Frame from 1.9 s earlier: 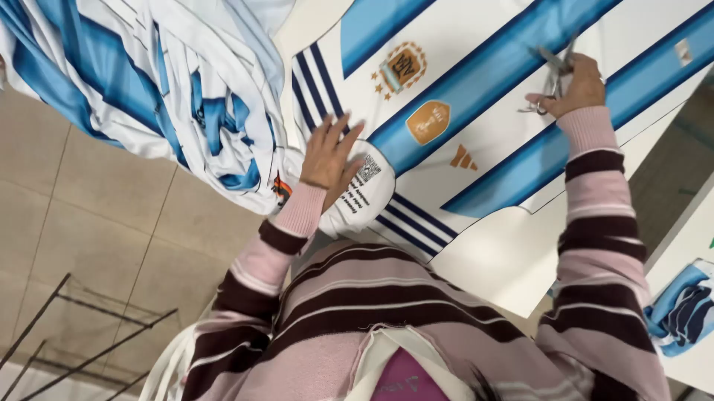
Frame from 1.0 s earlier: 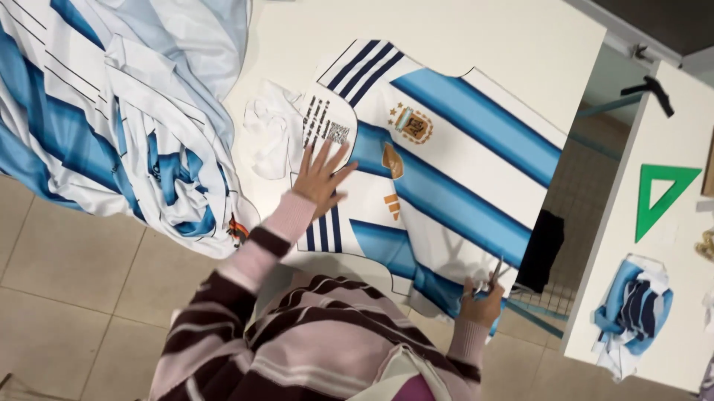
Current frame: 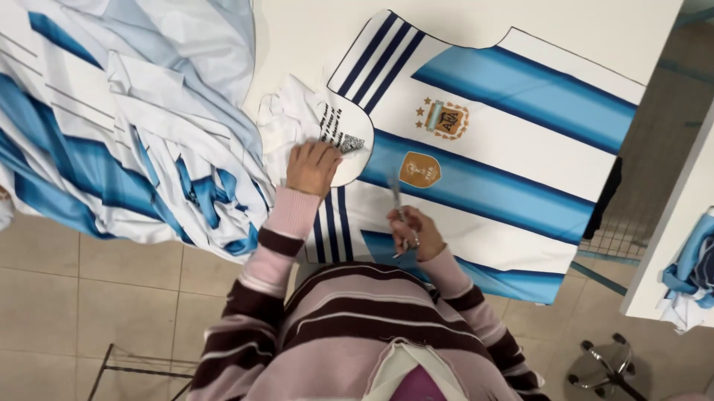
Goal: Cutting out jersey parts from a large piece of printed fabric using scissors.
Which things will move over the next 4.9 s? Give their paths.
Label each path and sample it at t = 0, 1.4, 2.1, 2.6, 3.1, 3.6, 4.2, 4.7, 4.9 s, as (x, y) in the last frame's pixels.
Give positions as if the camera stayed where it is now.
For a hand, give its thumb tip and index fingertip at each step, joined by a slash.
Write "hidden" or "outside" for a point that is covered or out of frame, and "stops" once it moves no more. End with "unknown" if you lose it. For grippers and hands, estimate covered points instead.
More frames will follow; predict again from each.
metal scissors: (400, 214) (382, 170) (384, 163) (388, 155) (393, 152) (389, 138) (394, 128) (394, 120) (393, 118)
left hand: (340, 161)/(337, 154) (340, 164)/(338, 158) (338, 165)/(337, 159) (338, 164)/(337, 158) (336, 165)/(334, 158) (333, 164)/(335, 158) (331, 166)/(332, 159) (328, 171)/(333, 160) (327, 171)/(333, 160)
right hand: (395, 220)/(393, 215) (366, 179)/(377, 187) (372, 177)/(379, 186) (376, 171)/(389, 182) (385, 175)/(400, 180) (386, 161)/(398, 166) (394, 154)/(409, 153) (391, 143)/(406, 143) (390, 144)/(404, 140)

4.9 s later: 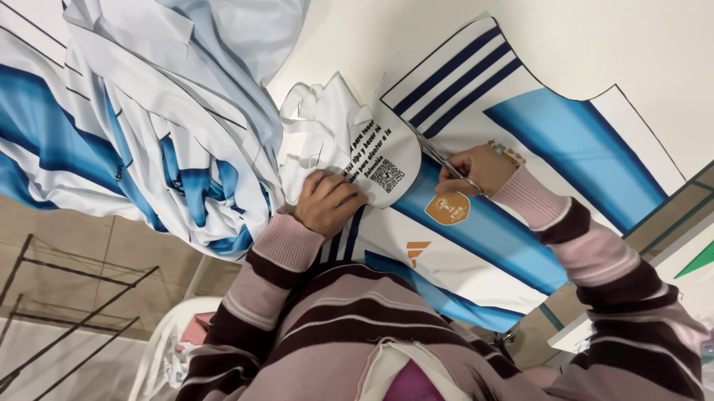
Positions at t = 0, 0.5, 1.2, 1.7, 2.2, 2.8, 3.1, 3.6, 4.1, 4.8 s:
metal scissors: (446, 163) (445, 158) (438, 150) (436, 146) (422, 135) (410, 126) (408, 123) (456, 138) (538, 292) (591, 177)
blue and white striped jersey front panel: (511, 221) (511, 221) (511, 221) (511, 221) (511, 221) (511, 221) (511, 221) (511, 221) (510, 234) (534, 141)
white fabric scrap with QR code: (351, 149) (350, 148) (344, 147) (345, 146) (341, 145) (341, 143) (341, 141) (339, 155) (187, 9) (187, 9)
left hand: (353, 203)/(363, 196) (353, 201)/(361, 194) (351, 202)/(359, 195) (352, 201)/(358, 194) (350, 201)/(358, 196) (350, 201)/(357, 196) (350, 202)/(357, 196) (328, 181)/(343, 167) (492, 161)/(520, 126) (513, 95)/(528, 32)
right hand: (434, 195)/(448, 190) (438, 192)/(454, 189) (428, 182)/(442, 175) (428, 182)/(446, 176) (416, 175)/(433, 166) (405, 168)/(426, 162) (402, 165)/(426, 157) (430, 184)/(440, 165) (511, 283)/(541, 293) (555, 173)/(613, 168)

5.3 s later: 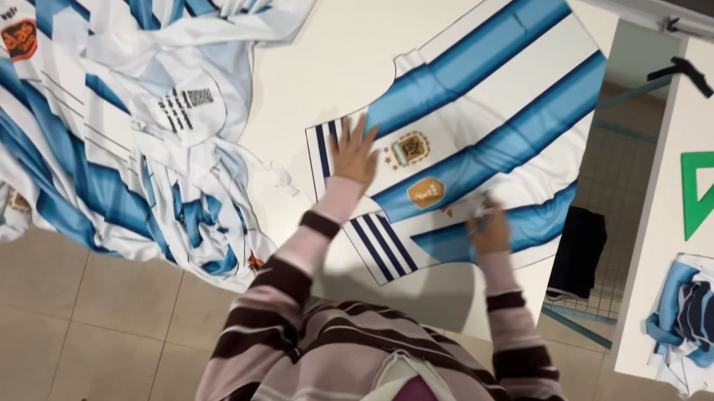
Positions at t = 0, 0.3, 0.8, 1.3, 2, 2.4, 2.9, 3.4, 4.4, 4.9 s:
metal scissors: (483, 214) (416, 280) (392, 272) (312, 246) (304, 219) (306, 220) (306, 220) (305, 211) (304, 204) (303, 197)
blue and white striped jersey front panel: (480, 150) (474, 162) (466, 164) (449, 172) stops
left hand: (377, 154)/(375, 126) (330, 188)/(325, 159) (289, 184)/(277, 165) (292, 185)/(294, 182) (294, 188)/(298, 194) (292, 185)/(296, 192) (291, 187)/(295, 194) (290, 189)/(294, 196) stops
right hand: (471, 215)/(486, 197) (419, 288)/(420, 271) (378, 288)/(391, 271) (304, 257)/(304, 258) (291, 232)/(299, 238) (291, 233)/(300, 241) (292, 233)/(301, 242) (288, 221)/(299, 232) (288, 213)/(297, 225) (287, 208)/(299, 220)

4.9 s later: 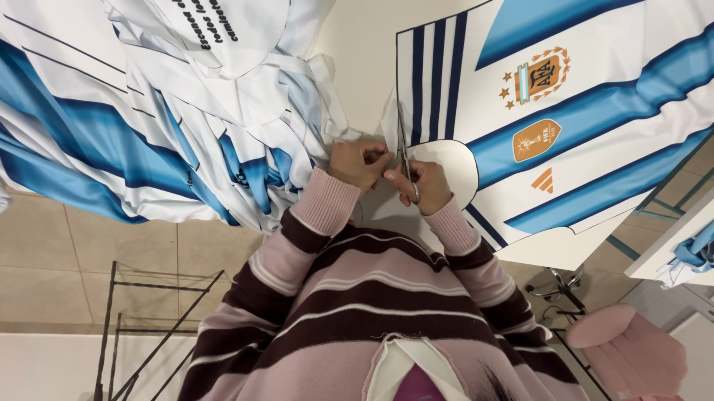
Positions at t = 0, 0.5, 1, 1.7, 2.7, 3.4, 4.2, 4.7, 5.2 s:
metal scissors: (405, 156) (406, 146) (407, 130) (408, 115) (414, 148) (408, 177) (401, 170) stops
white fabric scrap with QR code: (221, 29) (221, 29) (221, 29) (221, 29) (221, 29) (243, 197) (338, 325) (326, 324) outside
thin white fabric trimming: (389, 126) (389, 124) (390, 124) (390, 124) (327, 149) hidden hidden hidden hidden
left hand: (391, 155)/(389, 159) (390, 155)/(389, 160) (387, 157)/(386, 161) (387, 159)/(385, 162) (324, 152)/(322, 142) (285, 246)/(275, 232) (328, 361)/(330, 355) (285, 354)/(291, 339) outside
right hand: (386, 174)/(398, 186) (386, 166)/(397, 178) (386, 151)/(397, 167) (384, 135)/(394, 151) (390, 179)/(402, 166) (386, 226)/(420, 179) (335, 347)/(333, 333) (353, 395)/(338, 392) (383, 260)/(383, 250)

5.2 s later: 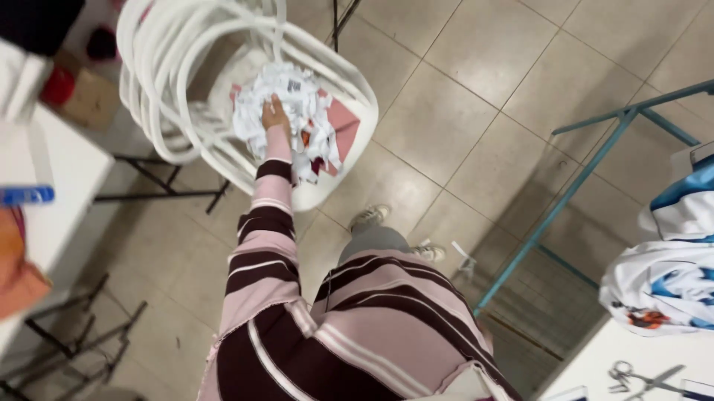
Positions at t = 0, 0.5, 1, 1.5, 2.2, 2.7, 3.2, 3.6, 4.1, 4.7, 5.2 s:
left hand: (275, 91)/(267, 98) (349, 170)/(348, 163) (592, 253)/(610, 236) outside outside outside outside outside outside outside outside
right hand: (466, 307)/(465, 306) (419, 377)/(416, 368) outside outside outside outside outside outside outside outside outside

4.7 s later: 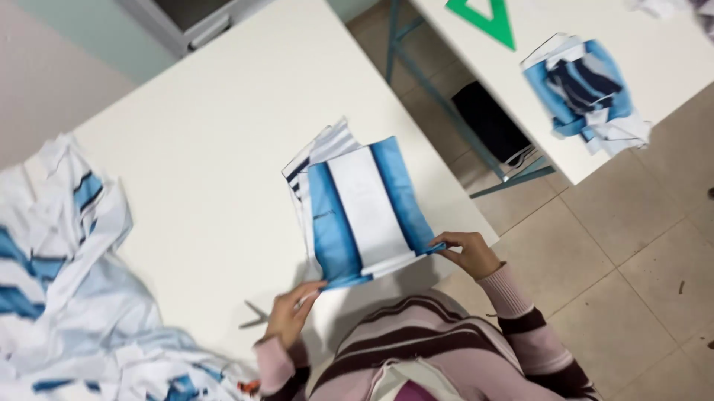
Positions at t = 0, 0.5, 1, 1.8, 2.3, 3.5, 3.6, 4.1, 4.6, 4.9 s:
metal scissors: (261, 317) (261, 317) (261, 317) hidden hidden (281, 304) (279, 300) (321, 309) (392, 314) (375, 302)
blue and white striped jersey front panel: (363, 212) (357, 218) (385, 193) (560, 74) (575, 83) stops
long white fabric strip: hidden hidden hidden hidden hidden (117, 354) (130, 345) (134, 363) (340, 282) (286, 302)
left hand: (313, 295)/(321, 283) (317, 228)/(282, 219) (388, 190)/(370, 173) (587, 70)/(580, 53) (499, 182)/(489, 156) (82, 354)/(47, 381) (91, 348)/(70, 367) (98, 366)/(82, 379) (317, 290)/(329, 274) (237, 316)/(242, 302)
right hand: (433, 252)/(427, 243) (424, 202)/(424, 188) (509, 272)/(503, 268) (553, 353)/(546, 350) unknown

